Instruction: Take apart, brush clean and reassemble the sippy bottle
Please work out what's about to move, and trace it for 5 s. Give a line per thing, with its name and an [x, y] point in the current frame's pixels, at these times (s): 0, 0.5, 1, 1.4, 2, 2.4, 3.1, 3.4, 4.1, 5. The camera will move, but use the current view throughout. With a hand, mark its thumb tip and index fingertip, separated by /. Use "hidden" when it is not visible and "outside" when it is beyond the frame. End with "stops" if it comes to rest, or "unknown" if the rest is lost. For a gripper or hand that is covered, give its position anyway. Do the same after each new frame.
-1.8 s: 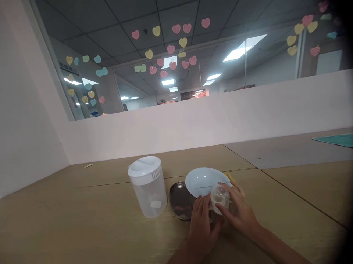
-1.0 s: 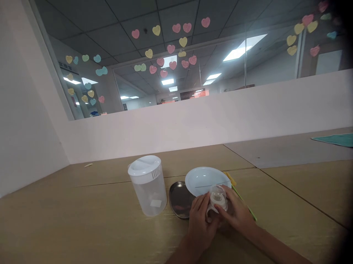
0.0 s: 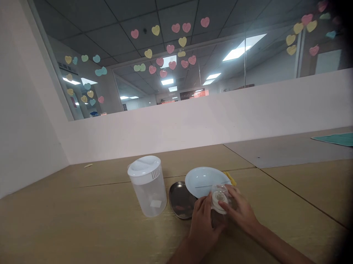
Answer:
clear dome cap: [221, 194] [236, 195] [220, 187] [202, 182] stops
white screw ring: [220, 203] [219, 202] [220, 202] [219, 201] [220, 202] [221, 201] [221, 205] [227, 199] [249, 178] [240, 179]
clear silicone nipple: hidden [219, 197] [219, 197] [219, 195] [219, 194] [221, 195] [220, 201] [227, 203] [250, 181] [246, 179]
left hand: [223, 225]/[213, 194] [223, 227]/[214, 194] [229, 230]/[214, 194] [228, 228]/[213, 194] [222, 226]/[215, 195] [225, 225]/[212, 191] [222, 226]/[211, 193] [220, 228]/[211, 193] [228, 228]/[211, 193] [228, 229]/[212, 193]
right hand: [220, 200]/[218, 188] [229, 199]/[232, 182] [227, 189]/[225, 177] [223, 196]/[216, 188] [218, 204]/[211, 192] [222, 202]/[212, 186] [224, 212]/[216, 194] [227, 203]/[224, 193] [239, 179]/[253, 170] [240, 179]/[244, 175]

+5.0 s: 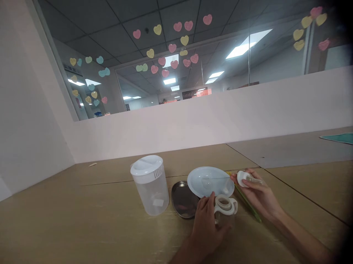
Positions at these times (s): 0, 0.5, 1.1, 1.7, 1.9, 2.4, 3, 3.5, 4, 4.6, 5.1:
white screw ring: [244, 179] [231, 185] [228, 184] [237, 183] [237, 184] [238, 182] [238, 187] [241, 194] [245, 192] [239, 187] [237, 188]
clear silicone nipple: [249, 179] [235, 185] [233, 183] [243, 179] [242, 180] [243, 180] [242, 180] [242, 180] [244, 182] [232, 183] [222, 189]
right hand: [244, 179]/[247, 174] [227, 186]/[230, 181] [227, 184]/[226, 179] [237, 176]/[234, 176] [236, 176]/[236, 181] [238, 176]/[235, 174] [237, 177]/[233, 175] [237, 178]/[231, 172] [244, 181]/[234, 172] [229, 184]/[228, 173] [228, 184]/[226, 183]

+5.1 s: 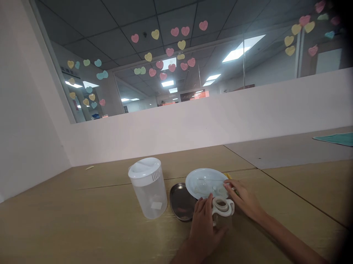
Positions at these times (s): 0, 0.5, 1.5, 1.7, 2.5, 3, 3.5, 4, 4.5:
white screw ring: [234, 189] [235, 191] [220, 192] [219, 189] stops
translucent pitcher with white lid: [148, 188] [148, 188] [161, 183] [165, 182] [175, 181] [183, 184] [167, 178] [152, 184] [150, 182]
left hand: [227, 230]/[213, 195] [161, 189]/[144, 186] [173, 189]/[156, 180] [174, 192]/[166, 181] [180, 197]/[163, 187] [189, 201]/[176, 189] [177, 190]/[151, 182] [162, 186]/[137, 186] [162, 190]/[145, 184]
right hand: [226, 186]/[224, 185] [233, 187]/[230, 175] [230, 188]/[223, 187] [231, 196]/[224, 194] [228, 201]/[225, 205] [228, 201]/[226, 205] [227, 201]/[227, 205] [228, 199]/[227, 203] [241, 180]/[243, 187]

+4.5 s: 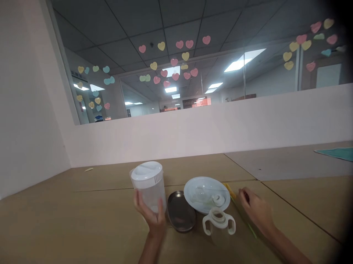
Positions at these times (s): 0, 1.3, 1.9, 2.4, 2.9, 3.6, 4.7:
clear dome cap: [201, 192] [201, 192] [201, 192] [201, 192] [201, 192] [203, 188] [180, 188]
straw with white weighted ball: [208, 199] [196, 179] [192, 177] [178, 209] hidden hidden [180, 213]
yellow sponge brush with green handle: [238, 206] [233, 180] [229, 187] [223, 189] [221, 184] [222, 184] [221, 188]
left hand: [160, 198]/[144, 191] [202, 179]/[202, 178] [192, 174]/[185, 155] [181, 203]/[183, 187] [192, 192]/[193, 187] [207, 199]/[204, 175] [181, 193]/[180, 180]
right hand: [240, 192]/[243, 200] [238, 191]/[236, 188] [233, 199]/[230, 195] [233, 200]/[231, 200] [232, 194]/[231, 194] [234, 193]/[234, 195] [234, 198]/[236, 200]

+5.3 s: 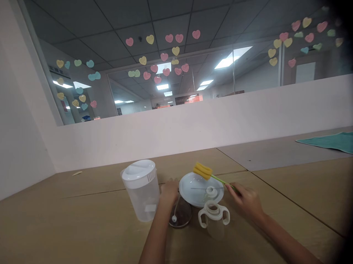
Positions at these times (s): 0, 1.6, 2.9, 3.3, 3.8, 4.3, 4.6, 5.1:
white screw ring: [211, 192] [211, 192] [192, 174] [183, 193] [182, 209] [182, 212] stops
yellow sponge brush with green handle: [216, 178] [214, 179] [215, 172] [215, 173] [212, 177] [211, 178] [211, 177] [213, 167]
left hand: [179, 197]/[180, 184] [183, 206]/[184, 199] [194, 179]/[194, 178] [183, 198]/[182, 196] [181, 215]/[181, 204] [180, 220]/[181, 208] [207, 216]/[204, 199] [222, 233]/[213, 212]

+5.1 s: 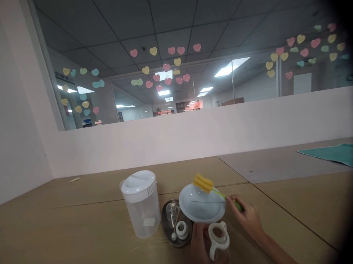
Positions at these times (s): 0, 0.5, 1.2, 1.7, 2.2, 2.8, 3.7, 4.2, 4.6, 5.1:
clear sippy bottle with white handles: [219, 243] [183, 205] [183, 202] [184, 207] [222, 245] stops
straw with white weighted ball: [174, 224] [174, 224] [174, 224] [174, 224] [174, 224] [174, 224] [177, 213] [178, 211] [188, 205] [193, 215]
yellow sponge brush with green handle: [217, 191] [204, 186] [213, 201] [234, 181] [231, 206] [239, 223] [239, 223] [239, 223] [239, 223] hidden
thin wire straw brush: [206, 202] [206, 202] [206, 202] [206, 202] [206, 202] [206, 202] [206, 192] [205, 172] [209, 171] [215, 185]
left hand: [225, 255]/[215, 230] [186, 201]/[179, 190] [184, 205]/[187, 191] [187, 207]/[183, 193] [235, 262]/[220, 225] [230, 259]/[219, 223] [180, 212]/[180, 218] [176, 208]/[177, 211] [185, 201]/[188, 198] [195, 209]/[197, 206]
right hand: [229, 199]/[229, 203] [211, 173]/[229, 185] [204, 180]/[217, 191] [237, 176]/[243, 180] [231, 212]/[234, 210] [220, 190]/[220, 193] [208, 187]/[201, 187] [208, 176]/[202, 175] [215, 173]/[203, 170] [207, 177]/[203, 179]

